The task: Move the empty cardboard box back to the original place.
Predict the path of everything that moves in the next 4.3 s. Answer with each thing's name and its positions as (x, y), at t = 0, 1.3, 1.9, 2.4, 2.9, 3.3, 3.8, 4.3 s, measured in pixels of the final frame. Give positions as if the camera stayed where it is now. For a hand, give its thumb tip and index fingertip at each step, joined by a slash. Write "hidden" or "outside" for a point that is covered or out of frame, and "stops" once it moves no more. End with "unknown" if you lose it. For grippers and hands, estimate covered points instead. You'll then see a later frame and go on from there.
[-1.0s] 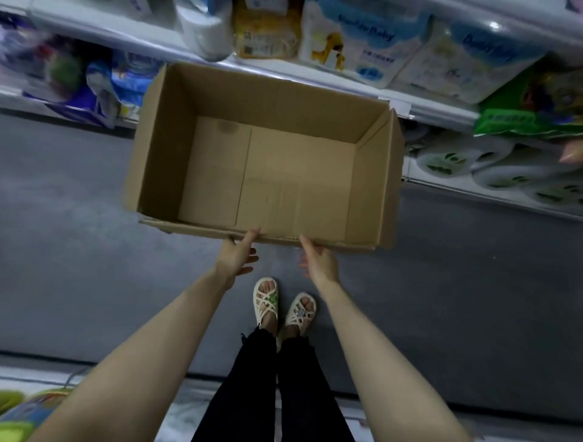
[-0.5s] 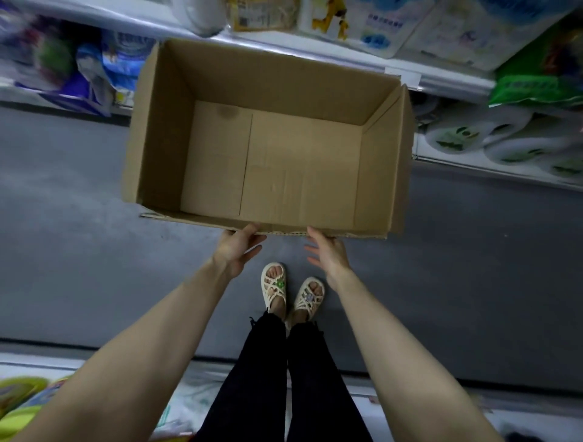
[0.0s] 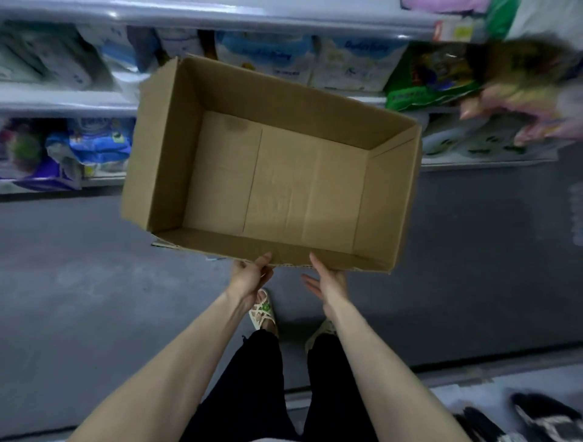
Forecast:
empty open cardboard box: (276, 170) outside outside outside outside outside outside outside
left hand: (270, 256)/(261, 254) outside outside outside outside outside outside outside
right hand: (308, 252)/(318, 258) outside outside outside outside outside outside outside

